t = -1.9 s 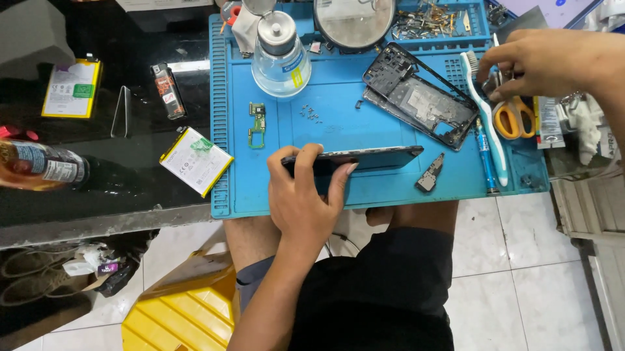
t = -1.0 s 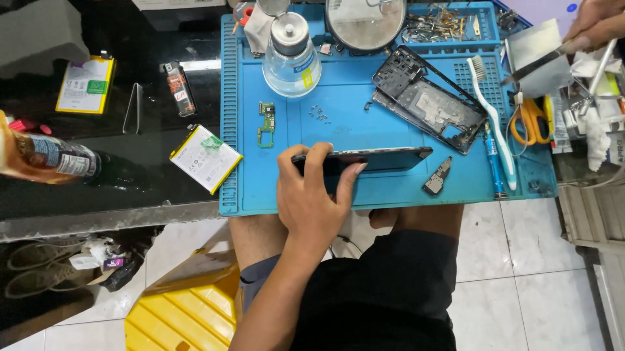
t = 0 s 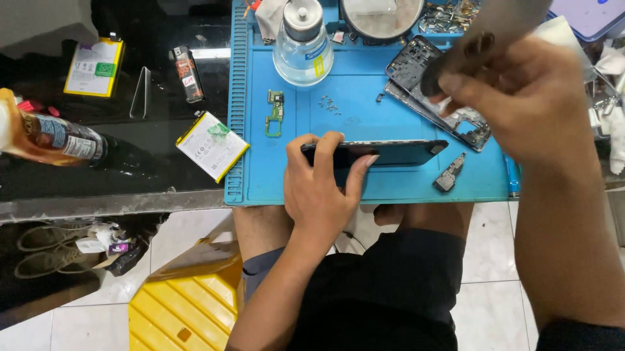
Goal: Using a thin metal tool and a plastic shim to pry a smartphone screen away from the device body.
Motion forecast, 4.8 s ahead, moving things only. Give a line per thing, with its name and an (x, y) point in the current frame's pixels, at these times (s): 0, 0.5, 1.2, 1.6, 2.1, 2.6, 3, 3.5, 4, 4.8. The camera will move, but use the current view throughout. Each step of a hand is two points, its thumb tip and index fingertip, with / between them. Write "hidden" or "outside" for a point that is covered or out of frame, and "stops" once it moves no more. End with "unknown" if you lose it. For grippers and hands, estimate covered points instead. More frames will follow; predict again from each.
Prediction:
thin curved metal pry tool: (483, 41) outside outside (353, 8) (468, 116) (448, 123) (450, 123) (420, 200) stops
right hand: (443, 83)/(444, 70) outside/(331, 11) outside/(346, 15) (359, 8)/(367, 26) (435, 139)/(446, 123) (422, 144)/(439, 126) (428, 143)/(439, 127) (421, 179)/(429, 176) (424, 175)/(428, 172) (424, 173)/(428, 171)

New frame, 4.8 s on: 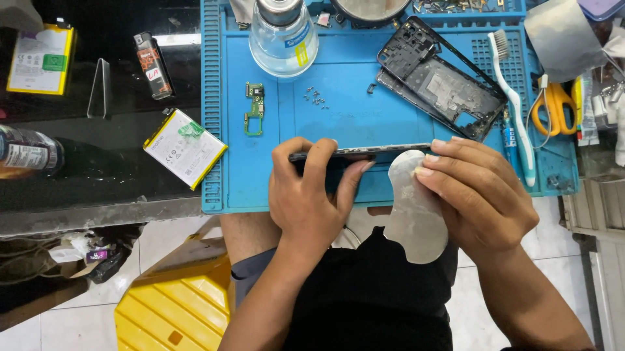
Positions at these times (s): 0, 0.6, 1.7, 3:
thin curved metal pry tool: (416, 207) (409, 206) (388, 208) (382, 208)
right hand: (418, 177)/(422, 175) (415, 178)/(417, 176) (397, 178)/(398, 179) (393, 177)/(392, 178)

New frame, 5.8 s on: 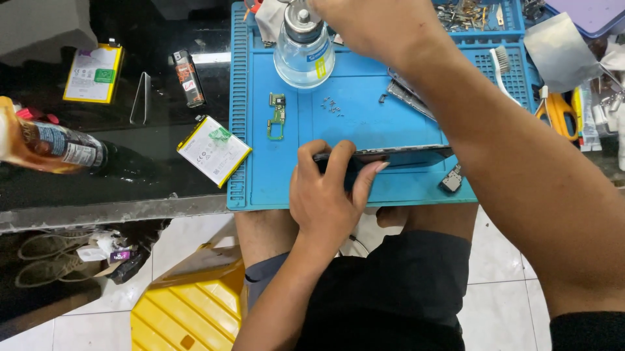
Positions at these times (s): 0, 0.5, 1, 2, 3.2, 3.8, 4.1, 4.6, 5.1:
thin curved metal pry tool: hidden (487, 87) (476, 140) (463, 147) (431, 211) (429, 210) (425, 208) (410, 210) (391, 212)
right hand: (354, 6)/(372, 5) (439, 120)/(448, 107) (435, 147)/(442, 138) (431, 155)/(438, 139) (424, 191)/(428, 184) (423, 186)/(423, 182) (413, 192)/(420, 179) (414, 188)/(413, 184) (396, 190)/(395, 186)

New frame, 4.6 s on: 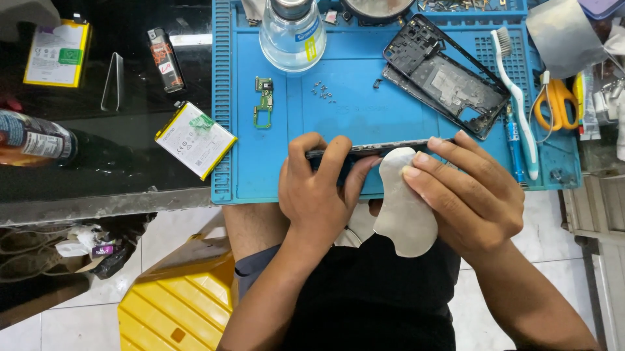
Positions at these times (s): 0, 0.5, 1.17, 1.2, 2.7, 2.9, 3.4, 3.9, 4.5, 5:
thin curved metal pry tool: (404, 202) (383, 205) (393, 205) (397, 204) (444, 145) (449, 153) (428, 203) (443, 198) (465, 164) (486, 160)
left hand: (374, 158)/(347, 144) (361, 154)/(346, 143) (360, 155)/(346, 145) (361, 155)/(346, 145) (374, 154)/(345, 137) (374, 155)/(345, 137) (376, 161)/(361, 137) (369, 163)/(384, 166) (374, 164)/(387, 158) (379, 175)/(387, 157)
right hand: (409, 179)/(407, 175) (390, 181)/(388, 177) (389, 182)/(388, 172) (391, 182)/(390, 171) (404, 142)/(403, 136) (413, 152)/(412, 139) (409, 186)/(410, 172) (415, 174)/(416, 166) (430, 163)/(424, 145) (438, 154)/(436, 140)

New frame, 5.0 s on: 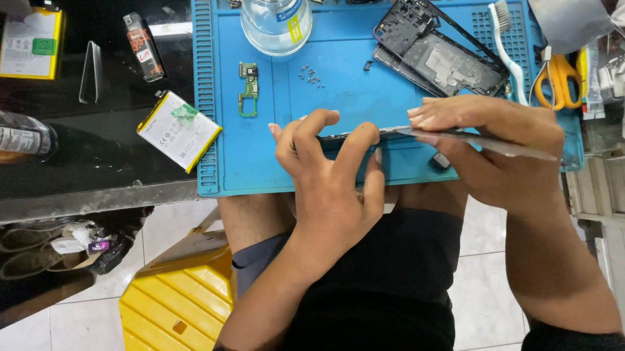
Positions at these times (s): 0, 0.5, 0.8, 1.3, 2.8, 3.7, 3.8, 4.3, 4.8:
black smartphone: (383, 135) (384, 133) (385, 133) (385, 134) (392, 134) (397, 132) (397, 132) (395, 132) (389, 132)
thin curved metal pry tool: (480, 143) (454, 187) (451, 185) (433, 189) (443, 187) (442, 186) (440, 185) (430, 187) (393, 191)
left hand: (369, 162)/(376, 143) (364, 161)/(378, 141) (361, 163)/(378, 140) (360, 167)/(378, 141) (379, 155)/(393, 153) (374, 161)/(391, 142) (371, 157)/(384, 142) (371, 156)/(371, 144) (366, 156)/(364, 142)
right hand: (429, 138)/(427, 124) (427, 172)/(431, 151) (424, 168)/(428, 151) (417, 165)/(419, 156) (421, 172)/(425, 156) (419, 164)/(423, 152) (419, 165)/(424, 151) (415, 160)/(413, 152) (395, 156)/(397, 151)

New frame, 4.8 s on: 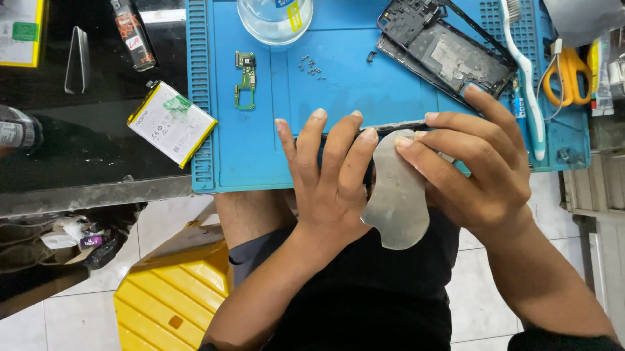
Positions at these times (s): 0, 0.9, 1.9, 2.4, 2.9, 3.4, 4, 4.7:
black smartphone: (394, 128) (395, 131) (396, 128) (395, 124) (400, 119) (410, 119) stops
thin curved metal pry tool: (397, 190) (409, 194) (396, 190) (414, 181) (544, 85) (524, 106) (528, 127) (484, 173)
left hand: (369, 153)/(368, 138) (375, 154)/(371, 140) (377, 170)/(369, 152) (371, 152)/(363, 125) (370, 152)/(395, 125) (373, 154)/(397, 128) (370, 157)/(398, 128) (366, 162)/(397, 131)
right hand: (400, 154)/(402, 148) (411, 153)/(414, 152) (406, 150)/(407, 148) (416, 140)/(408, 128) (503, 101)/(519, 70) (492, 114)/(519, 92) (472, 125)/(489, 107) (460, 153)/(468, 138)

